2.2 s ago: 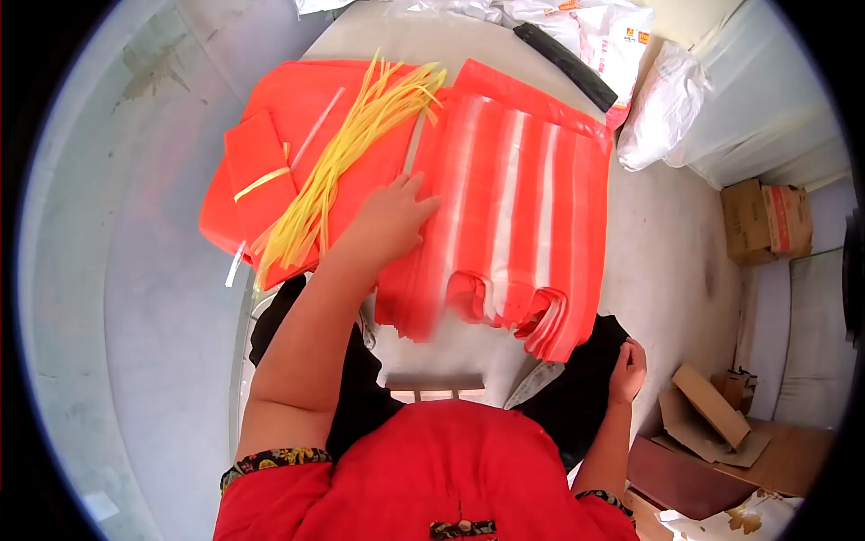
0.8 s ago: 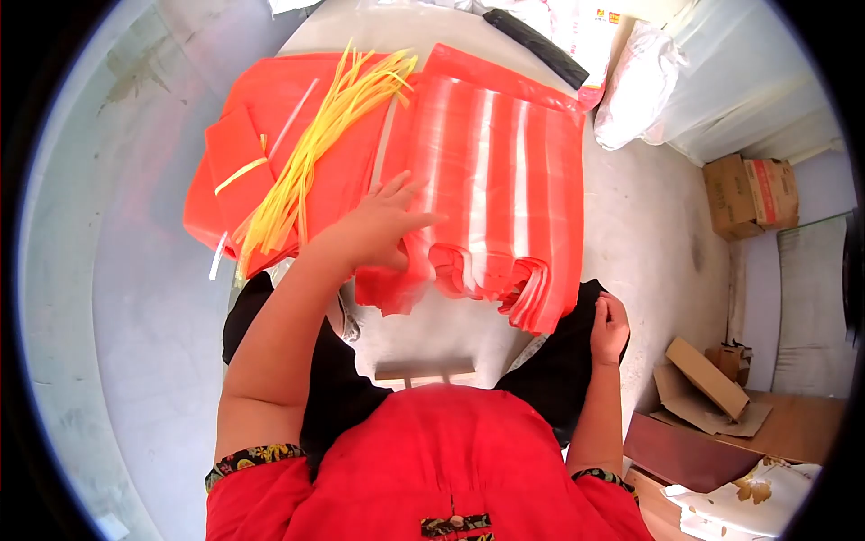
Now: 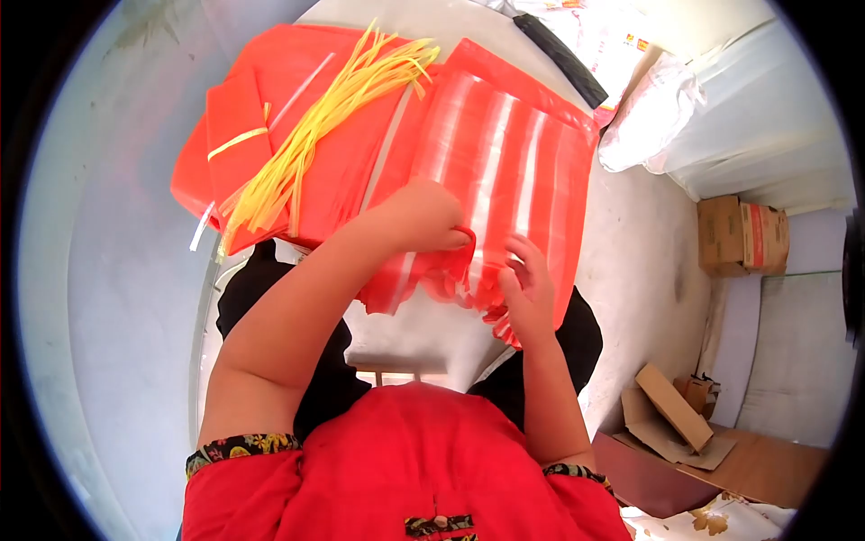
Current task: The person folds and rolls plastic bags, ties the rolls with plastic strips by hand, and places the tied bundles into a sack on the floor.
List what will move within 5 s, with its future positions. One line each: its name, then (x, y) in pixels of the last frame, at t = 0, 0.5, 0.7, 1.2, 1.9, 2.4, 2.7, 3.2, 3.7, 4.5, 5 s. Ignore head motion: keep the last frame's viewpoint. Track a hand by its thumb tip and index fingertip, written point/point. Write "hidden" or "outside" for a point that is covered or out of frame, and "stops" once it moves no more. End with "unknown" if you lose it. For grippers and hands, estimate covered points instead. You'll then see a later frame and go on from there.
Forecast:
left hand: (458, 239)/(439, 233) (466, 234)/(445, 227) (466, 234)/(445, 225) (428, 220)/(437, 202) (475, 252)/(483, 244) (460, 269)/(485, 250) (478, 262)/(480, 243) (487, 234)/(473, 234) (492, 224)/(474, 232) (472, 261)/(484, 255) (463, 267)/(484, 259)
right hand: (499, 271)/(508, 240) (484, 234)/(491, 210) (485, 236)/(492, 212) (492, 226)/(494, 213) (512, 253)/(515, 237) (506, 279)/(503, 269) (516, 253)/(506, 247) (591, 271)/(582, 258) (596, 247)/(585, 236) (555, 320)/(572, 293) (537, 225)/(525, 215)

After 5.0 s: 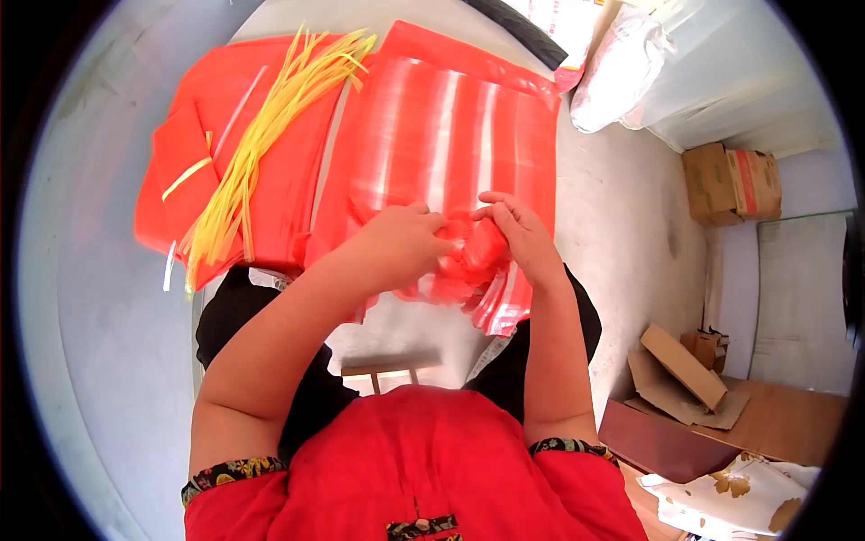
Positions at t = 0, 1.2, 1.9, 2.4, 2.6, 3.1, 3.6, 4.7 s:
left hand: (423, 264)/(445, 252) (452, 235)/(448, 229) (441, 224)/(441, 217) (420, 246)/(440, 224) (420, 246)/(438, 223) (417, 237)/(434, 219) (385, 228)/(377, 221) (363, 195)/(355, 187)
right hand: (496, 206)/(483, 197) (467, 217)/(460, 206) (462, 260)/(457, 240) (467, 252)/(457, 226) (468, 253)/(457, 227) (473, 247)/(458, 218) (479, 233)/(473, 228) (486, 199)/(490, 185)

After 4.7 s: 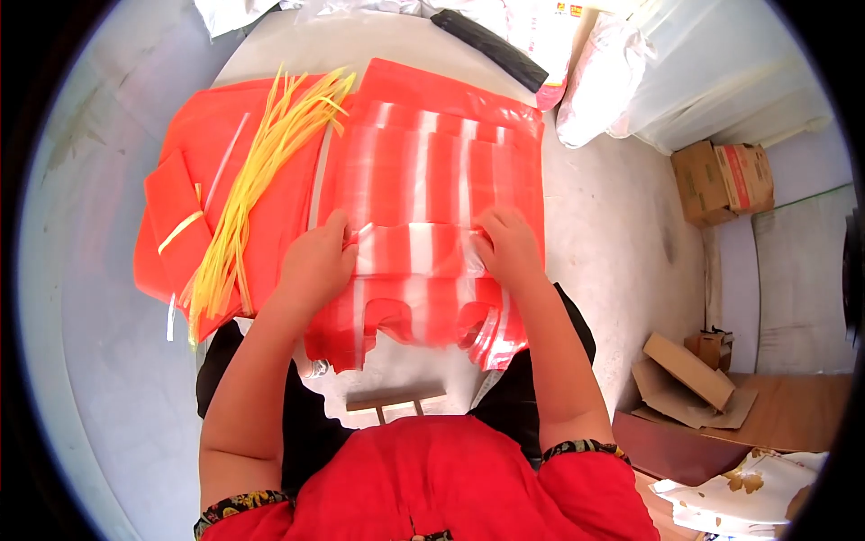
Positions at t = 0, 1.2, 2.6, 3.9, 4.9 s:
red and white striped plastic bags: (423, 203) (424, 200) (430, 247) (438, 249) (445, 224)
left hand: (351, 246)/(342, 239) (352, 262)/(355, 254) (388, 260)/(384, 224) (365, 274)/(380, 244) (378, 230)/(397, 206)
right hand: (473, 239)/(477, 225) (497, 269)/(476, 243) (479, 273)/(484, 240) (510, 274)/(492, 253) (512, 248)/(494, 224)

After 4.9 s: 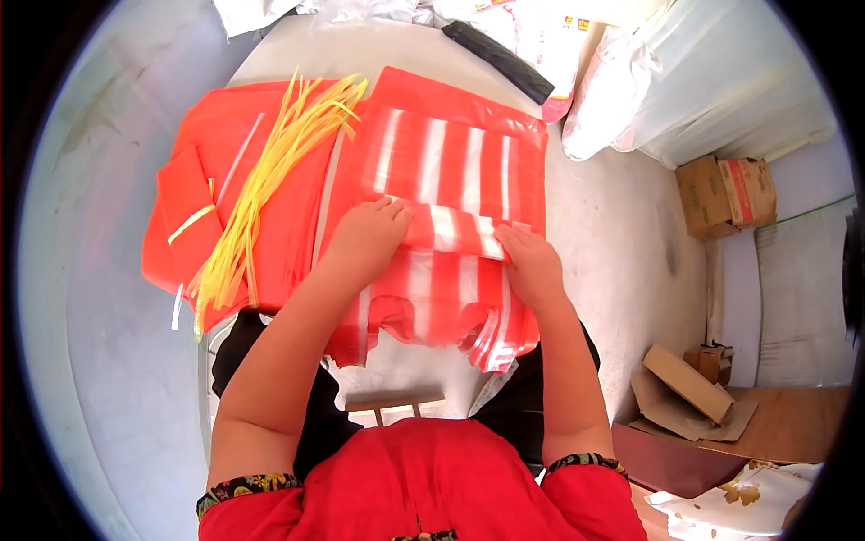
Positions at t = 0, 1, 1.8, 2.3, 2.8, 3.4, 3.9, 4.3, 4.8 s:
red and white striped plastic bags: (450, 229) (408, 236) (403, 223) (404, 240) (404, 240) (413, 239) (411, 242) (396, 246) (394, 250)
left hand: (385, 231)/(405, 209) (353, 296)/(369, 237) (320, 241)/(323, 210) (296, 218)/(297, 197) (349, 283)/(342, 257) (361, 275)/(350, 265) (365, 275)/(355, 264) (368, 280)/(359, 270) (367, 285)/(369, 276)
right hand: (513, 254)/(497, 230) (406, 278)/(402, 241) (488, 200)/(498, 180) (505, 210)/(503, 201) (476, 189)/(480, 184) (482, 195)/(483, 199) (491, 192)/(493, 189) (416, 268)/(412, 245) (413, 258)/(422, 242)

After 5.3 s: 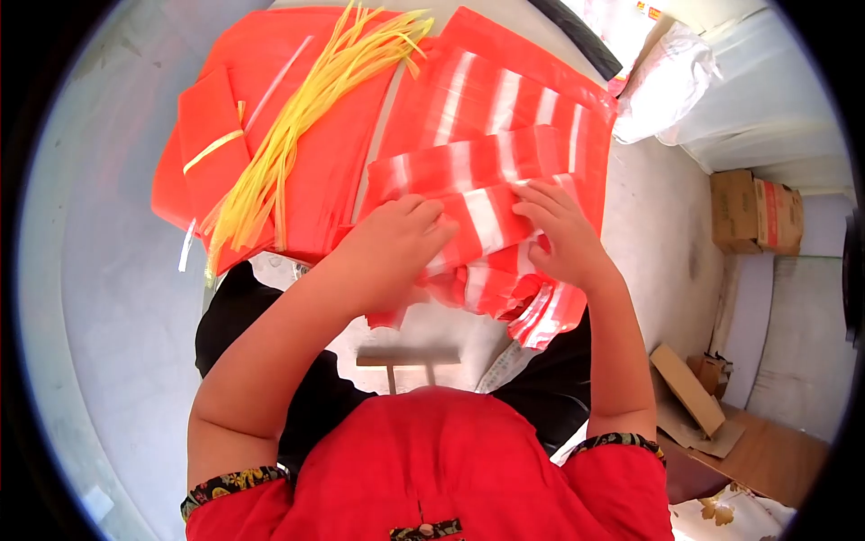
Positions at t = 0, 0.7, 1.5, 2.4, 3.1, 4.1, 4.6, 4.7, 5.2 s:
red and white striped plastic bags: (473, 203) (485, 183) (489, 164) (441, 189) (452, 160) (456, 170) (453, 170) (456, 168) (454, 163)
left hand: (420, 282)/(448, 231) (409, 189)/(407, 147) (423, 188)/(438, 164) (427, 224)/(441, 158) (419, 208)/(443, 154) (415, 197)/(451, 157) (429, 198)/(455, 166) (430, 198)/(457, 166) (441, 221)/(463, 171)
right hand: (535, 234)/(518, 207) (560, 141)/(563, 124) (546, 178)/(544, 154) (443, 253)/(430, 235) (437, 211)/(447, 204) (488, 177)/(504, 141) (482, 142)/(491, 105) (507, 119)/(522, 100) (479, 174)/(507, 127)

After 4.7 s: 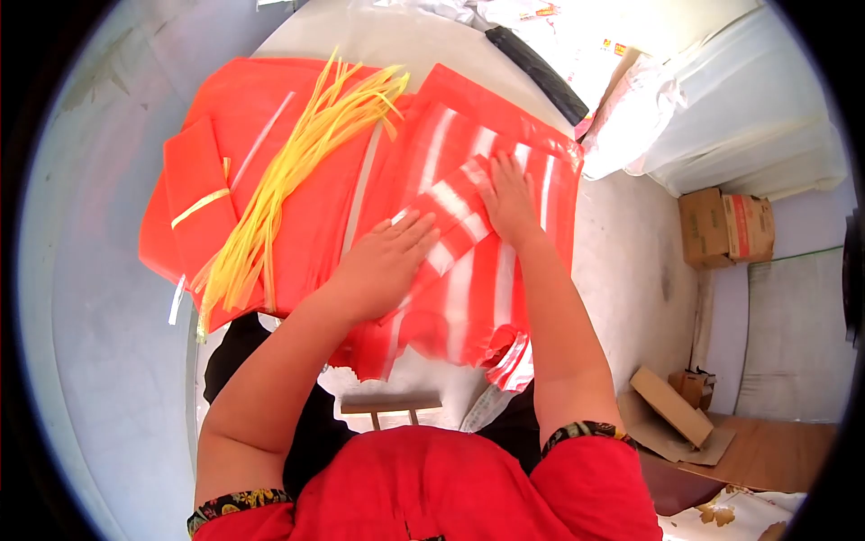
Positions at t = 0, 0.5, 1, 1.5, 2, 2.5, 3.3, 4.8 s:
red and white striped plastic bags: (432, 230) (432, 229) (418, 238) (422, 242) (427, 244) (433, 268) (418, 281) (407, 273)
yellow plastic strip: hidden hidden hidden hidden hidden hidden (352, 192) (418, 217)
left hand: (410, 261)/(434, 230) (422, 285)/(440, 237) (386, 288)/(401, 249) (298, 230)/(284, 226) (273, 241)/(257, 244) (247, 229)/(245, 235) (389, 272)/(391, 270) (390, 259)/(373, 237)
right hand: (479, 179)/(493, 158) (455, 237)/(480, 190) (413, 243)/(461, 194) (416, 250)/(458, 202) (424, 247)/(471, 207) (442, 269)/(431, 250) (428, 281)/(415, 265) (416, 246)/(404, 230)

